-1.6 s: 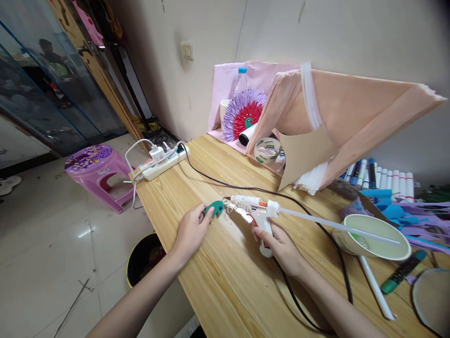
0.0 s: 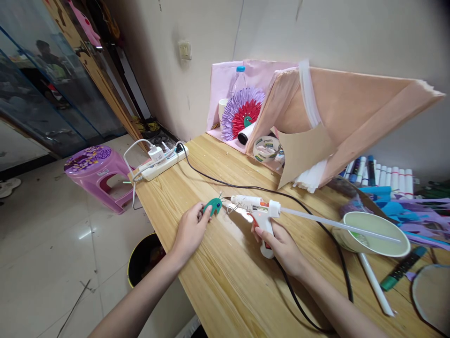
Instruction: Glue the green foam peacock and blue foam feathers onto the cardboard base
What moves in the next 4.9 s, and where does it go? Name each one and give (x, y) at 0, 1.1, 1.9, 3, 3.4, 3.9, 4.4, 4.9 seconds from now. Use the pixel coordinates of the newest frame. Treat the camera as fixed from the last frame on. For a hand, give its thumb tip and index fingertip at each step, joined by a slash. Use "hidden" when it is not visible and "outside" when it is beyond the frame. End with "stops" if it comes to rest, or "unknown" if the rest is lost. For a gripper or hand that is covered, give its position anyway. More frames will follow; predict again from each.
green foam peacock body: (212, 207) (211, 204) (211, 205) (258, 237) (328, 242) (325, 242) (326, 245) (324, 240)
white hot glue gun: (258, 212) (258, 212) (258, 212) (224, 169) (228, 170) stops
left hand: (212, 207)/(213, 213) (210, 205)/(211, 212) (211, 205)/(211, 214) (261, 238)/(254, 241) (332, 246)/(321, 249) (325, 246)/(319, 250) (326, 249)/(321, 253) (325, 243)/(318, 245)
right hand: (255, 226)/(255, 234) (256, 227)/(249, 230) (255, 227)/(254, 236) (222, 180)/(223, 179) (384, 233)/(367, 233) (371, 241)/(357, 238) (375, 245)/(363, 249) (375, 237)/(350, 234)

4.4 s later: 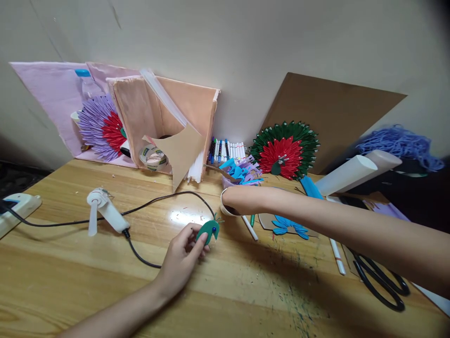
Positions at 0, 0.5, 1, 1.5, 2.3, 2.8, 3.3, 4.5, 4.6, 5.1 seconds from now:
green foam peacock body: (208, 231) (205, 228) (206, 230) (215, 239) (240, 250) (242, 254) (246, 258) stops
left hand: (206, 236)/(208, 239) (204, 232)/(205, 234) (205, 234)/(205, 236) (213, 246)/(213, 244) (242, 252)/(239, 255) (241, 255)/(241, 255) (242, 256)/(242, 258) stops
right hand: (234, 208)/(232, 213) (230, 205)/(221, 209) (240, 210)/(236, 211) (243, 227)/(238, 229) (279, 240)/(276, 239) (271, 244)/(268, 243) (266, 251)/(261, 248) (265, 250)/(259, 246) (265, 249)/(260, 246) (262, 251)/(260, 252)

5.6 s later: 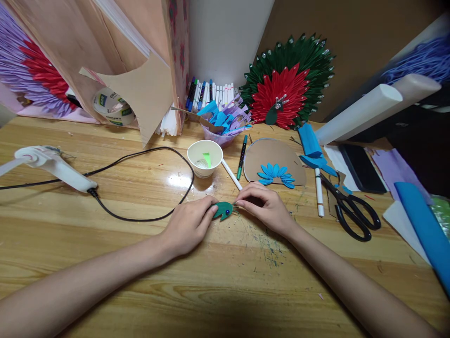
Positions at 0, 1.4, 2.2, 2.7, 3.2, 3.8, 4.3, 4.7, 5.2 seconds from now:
green foam peacock body: (222, 210) (221, 209) (220, 204) (220, 205) (219, 205) (221, 206) (221, 207) (201, 185) (197, 184)
left hand: (216, 209)/(218, 211) (215, 207)/(218, 209) (215, 202)/(216, 207) (215, 203)/(217, 207) (215, 203)/(217, 207) (216, 206)/(219, 208) (216, 206)/(219, 208) (193, 186)/(198, 191) (191, 184)/(196, 189)
right hand: (237, 202)/(237, 205) (228, 175)/(227, 179) (245, 201)/(242, 201) (242, 203)/(237, 201) (245, 201)/(241, 199) (237, 204)/(236, 205) (237, 204)/(236, 204) (233, 197)/(230, 197) (209, 194)/(208, 198)

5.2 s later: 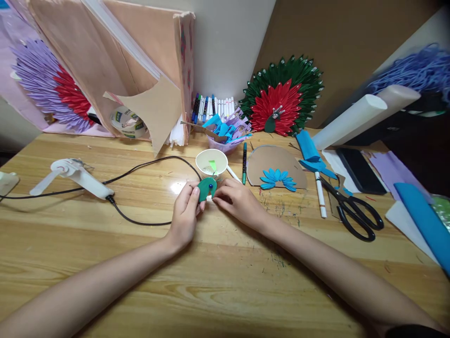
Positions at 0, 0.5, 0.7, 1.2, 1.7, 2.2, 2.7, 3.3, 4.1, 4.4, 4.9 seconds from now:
green foam peacock body: (206, 189) (217, 195) (218, 195) (220, 197) (224, 201) (225, 202) (224, 201) (227, 205) stops
left hand: (200, 189)/(205, 194) (210, 194)/(216, 199) (211, 194)/(217, 201) (213, 195)/(219, 200) (217, 199)/(221, 205) (217, 200)/(223, 206) (216, 200)/(223, 202) (218, 207)/(224, 205) stops
right hand: (216, 198)/(215, 201) (248, 197)/(248, 196) (249, 199)/(250, 195) (250, 199)/(248, 198) (244, 202)/(244, 200) (242, 203)/(242, 200) (241, 204)/(243, 198) (241, 206)/(243, 204) stops

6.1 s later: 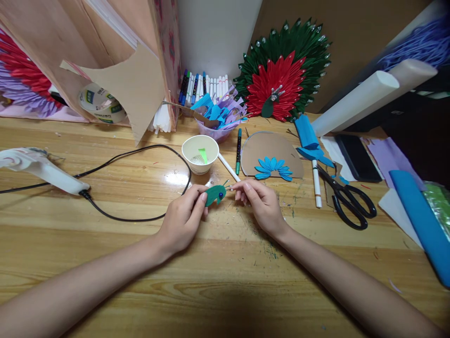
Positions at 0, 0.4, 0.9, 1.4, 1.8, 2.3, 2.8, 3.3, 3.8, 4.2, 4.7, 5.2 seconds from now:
green foam peacock body: (214, 195) (215, 196) (217, 198) (216, 197) (218, 202) (220, 209) (206, 189) (201, 191) (258, 160) (301, 161) (295, 173) (287, 172)
left hand: (207, 196)/(213, 196) (206, 196)/(212, 198) (208, 199)/(213, 200) (207, 198)/(211, 202) (210, 201)/(215, 202) (214, 207)/(219, 207) (204, 191)/(206, 194) (198, 192)/(199, 199) (249, 180)/(244, 188) (279, 181)/(273, 164) (306, 163)/(290, 172) (292, 161)/(279, 170)
right hand: (244, 185)/(230, 190) (239, 186)/(233, 190) (233, 193)/(233, 195) (238, 187)/(240, 191) (251, 169)/(248, 174) (214, 200)/(219, 201) (259, 88)/(255, 93) (218, 153)/(211, 159) (272, 157)/(267, 162) (313, 157)/(303, 159) (311, 163)/(299, 166) (297, 170)/(291, 168)

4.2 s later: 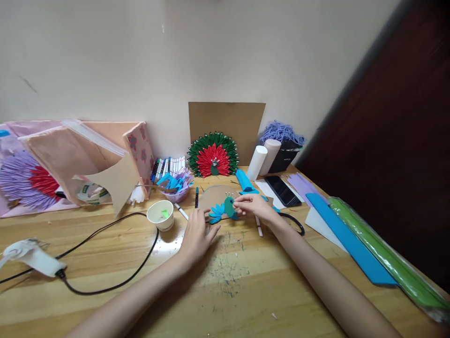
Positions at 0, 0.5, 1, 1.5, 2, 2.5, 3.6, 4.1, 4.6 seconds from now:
green foam peacock body: (229, 207) (226, 216) (223, 216) (224, 215) (223, 214) (223, 212) stops
left hand: (217, 224)/(213, 212) (226, 208)/(225, 215) (221, 208)/(220, 216) (223, 207)/(221, 213) (222, 207)/(221, 213) (224, 210)/(222, 218) (222, 208)/(222, 214) (222, 208)/(223, 214) (218, 205)/(221, 212)
right hand: (231, 203)/(233, 205) (230, 208)/(230, 210) (228, 213)/(227, 212) (229, 212)/(229, 213) (229, 211)/(227, 211) (229, 209)/(227, 210) stops

